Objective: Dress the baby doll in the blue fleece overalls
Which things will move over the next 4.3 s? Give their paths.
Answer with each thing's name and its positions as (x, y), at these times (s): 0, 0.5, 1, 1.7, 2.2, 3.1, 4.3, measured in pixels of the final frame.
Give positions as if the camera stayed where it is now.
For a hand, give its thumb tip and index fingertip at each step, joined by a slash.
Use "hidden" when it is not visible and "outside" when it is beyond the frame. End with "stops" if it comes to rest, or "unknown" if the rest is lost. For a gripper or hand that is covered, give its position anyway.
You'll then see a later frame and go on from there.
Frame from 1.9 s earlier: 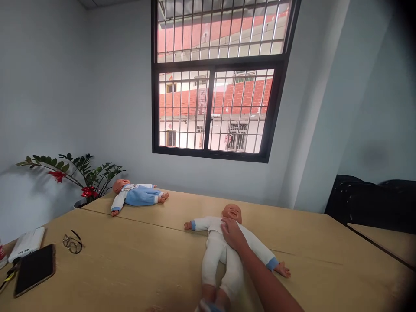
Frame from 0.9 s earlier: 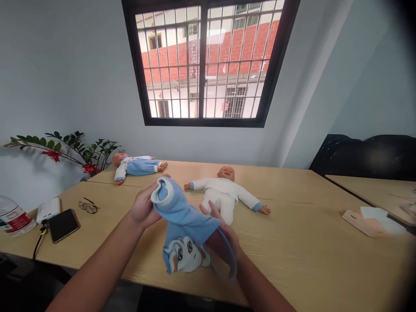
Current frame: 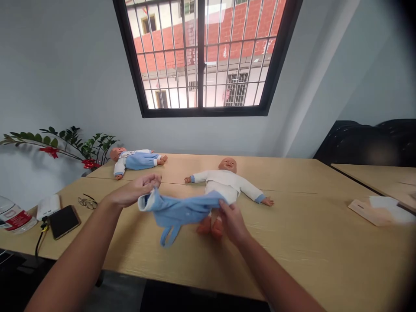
blue fleece overalls: (183, 212) (215, 192) (214, 229) (214, 231) (215, 227) (211, 228) (216, 239)
left hand: (160, 179)/(160, 181) (183, 209)/(180, 211) (205, 199)/(205, 197) (211, 202)/(212, 194) (205, 200)/(204, 193) (210, 202)/(211, 202) (210, 226)/(210, 227)
right hand: (218, 196)/(217, 198) (253, 219)/(252, 213) (226, 202)/(223, 201) (223, 198)/(222, 206) (239, 192)/(236, 193) (214, 211)/(214, 206) (216, 216)/(216, 218)

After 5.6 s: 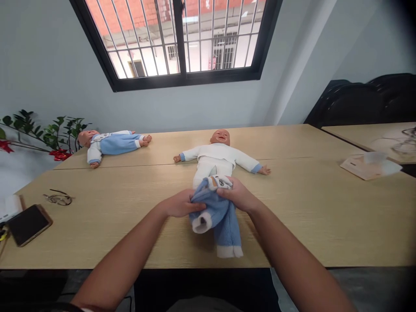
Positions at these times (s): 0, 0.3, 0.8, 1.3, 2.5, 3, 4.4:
blue fleece overalls: (215, 209) (217, 207) (218, 227) (213, 232) (210, 221) (207, 219) (217, 192)
left hand: (208, 207)/(209, 209) (202, 198)/(207, 201) (194, 221)/(205, 212) (206, 241)/(205, 236) (184, 201)/(180, 200) (186, 202)/(187, 196) (188, 193)/(184, 183)
right hand: (215, 191)/(209, 184) (211, 208)/(201, 191) (209, 218)/(208, 219) (184, 194)/(198, 170) (192, 189)/(195, 175) (193, 183)/(200, 171) (222, 163)/(226, 166)

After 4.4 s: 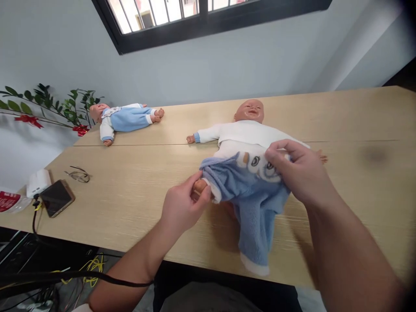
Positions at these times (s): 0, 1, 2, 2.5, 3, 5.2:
blue fleece overalls: (250, 191) (251, 195) (247, 199) (241, 199) (238, 196) (240, 212)
baby doll in white top: (244, 153) (242, 164) stops
left hand: (209, 187)/(203, 172) (195, 221)/(188, 234) (260, 186)/(258, 180) (259, 199)/(261, 183) (257, 173)/(258, 174) (238, 209)/(248, 203)
right hand: (264, 150)/(267, 154) (268, 168)/(264, 160) (264, 171)/(264, 167) (265, 178)/(255, 169) (260, 181)/(250, 176) (256, 205)/(251, 184)

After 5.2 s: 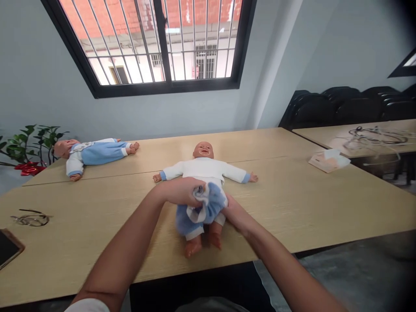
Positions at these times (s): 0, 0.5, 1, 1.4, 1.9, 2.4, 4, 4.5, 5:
blue fleece overalls: (203, 208) (206, 228) (209, 209) (214, 208) (213, 202) (211, 201) (214, 189) stops
left hand: (200, 204)/(206, 200) (203, 226)/(207, 223) (206, 206)/(213, 190) (202, 201)/(206, 206) (209, 211)/(211, 198) (210, 208)/(206, 197) (212, 209)/(210, 199) (216, 211)/(211, 199) (229, 234)/(233, 220)
right hand: (212, 201)/(209, 189) (218, 180)/(221, 174) (214, 194)/(207, 192) (212, 195)/(212, 191) (211, 193)/(207, 189) (222, 190)/(210, 189) unknown

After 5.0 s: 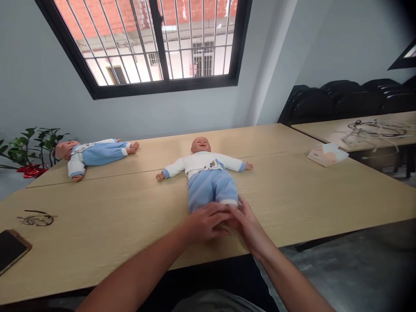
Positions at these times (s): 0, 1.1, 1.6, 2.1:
left hand: (229, 229)/(232, 215) (191, 179)/(191, 183) (188, 168)/(192, 171) (180, 168)/(176, 163)

